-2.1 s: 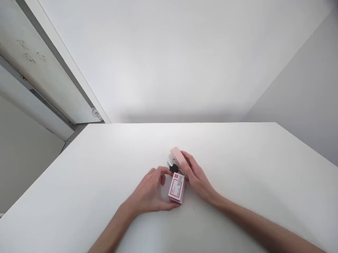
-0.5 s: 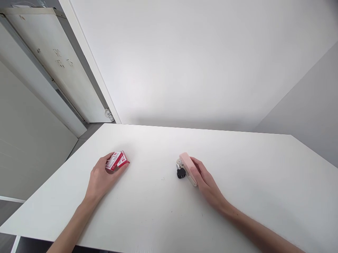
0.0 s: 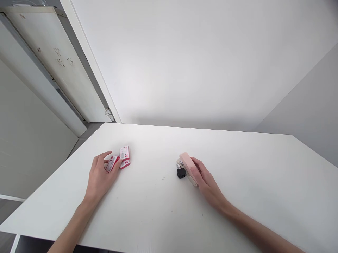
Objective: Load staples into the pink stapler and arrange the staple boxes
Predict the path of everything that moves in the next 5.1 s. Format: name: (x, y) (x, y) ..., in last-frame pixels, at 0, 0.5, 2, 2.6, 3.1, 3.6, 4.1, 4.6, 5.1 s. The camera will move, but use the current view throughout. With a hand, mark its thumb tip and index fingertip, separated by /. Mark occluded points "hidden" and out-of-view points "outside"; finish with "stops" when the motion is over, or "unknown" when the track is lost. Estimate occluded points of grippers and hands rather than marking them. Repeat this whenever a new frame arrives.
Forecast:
red and white staple box: (125, 164) (123, 161) (123, 160) (123, 160) (116, 162) (118, 164) stops
black binder clips: (181, 173) (181, 173) (177, 170) (163, 153) (150, 152) (137, 151) stops
left hand: (121, 160)/(112, 153) (122, 162)/(120, 153) (170, 168)/(171, 160) (164, 154)/(166, 152) (137, 153)/(144, 146) (170, 169)/(177, 161) (179, 172)/(179, 171) (183, 177)/(180, 176) (187, 183)/(184, 176)
right hand: (193, 166)/(187, 159) (193, 165)/(187, 159) (188, 170)/(188, 155) (188, 170)/(188, 156) (187, 172)/(186, 158) (190, 172)/(185, 165) (189, 173)/(184, 169) (188, 174)/(186, 170) (190, 174)/(184, 168)

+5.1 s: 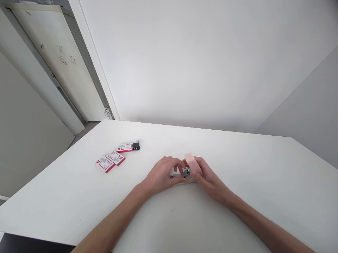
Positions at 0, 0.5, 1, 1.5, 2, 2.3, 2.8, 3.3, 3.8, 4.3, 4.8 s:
pink stapler: (190, 169) (191, 169) (190, 169) (190, 169) (190, 163) (188, 159) (187, 161) (180, 164) (166, 149) (142, 140) (144, 143)
strip of metal staples: hidden hidden hidden (184, 168) (169, 149) (175, 156) (188, 171) (192, 167) (198, 161) (196, 162) (197, 163)
left hand: (188, 181)/(184, 173) (189, 181)/(185, 178) (188, 178)/(184, 177) (185, 171)/(182, 168) (167, 147)/(161, 149) (174, 154)/(169, 153) (189, 171)/(183, 167) (181, 166)/(183, 159) (168, 161)/(175, 145) (153, 149)/(149, 135) (124, 169)/(104, 153)
right hand: (192, 170)/(185, 164) (192, 171)/(185, 165) (192, 171)/(186, 165) (191, 171)/(186, 166) (191, 165)/(188, 158) (192, 167)/(193, 149) (190, 175)/(188, 174) (196, 167)/(193, 172) (200, 159)/(197, 166) (199, 162)/(195, 168) (199, 163)/(198, 170)

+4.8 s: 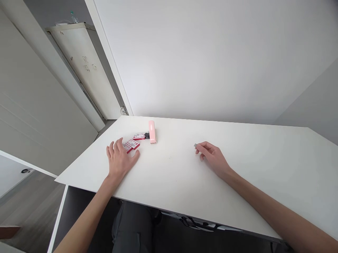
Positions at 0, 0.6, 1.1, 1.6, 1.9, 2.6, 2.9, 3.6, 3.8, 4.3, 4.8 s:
red and white staple box: (126, 148) (158, 163) (182, 146) (184, 149) (187, 158) (194, 162) (194, 163) (196, 168) (195, 168) (193, 168) (139, 156)
strip of metal staples: (195, 145) (194, 147) (193, 146) (193, 150) (197, 143) (186, 155) hidden hidden hidden hidden hidden
left hand: (138, 150)/(123, 139) (160, 168)/(156, 158) (183, 151)/(180, 145) (186, 154)/(183, 147) (188, 161)/(186, 149) (179, 151)/(184, 147) (182, 153)/(185, 149) (187, 162)/(194, 152) (188, 163)/(194, 153) (192, 172)/(189, 163) (137, 161)/(137, 153)
right hand: (196, 145)/(197, 152) (195, 147)/(195, 153) (196, 145)/(194, 152) (193, 148)/(193, 154) (198, 143)/(199, 149) (190, 154)/(186, 154) (192, 152)/(191, 154) (193, 155)/(191, 156) (192, 154)/(191, 157) (200, 146)/(198, 148) (197, 149)/(196, 151)

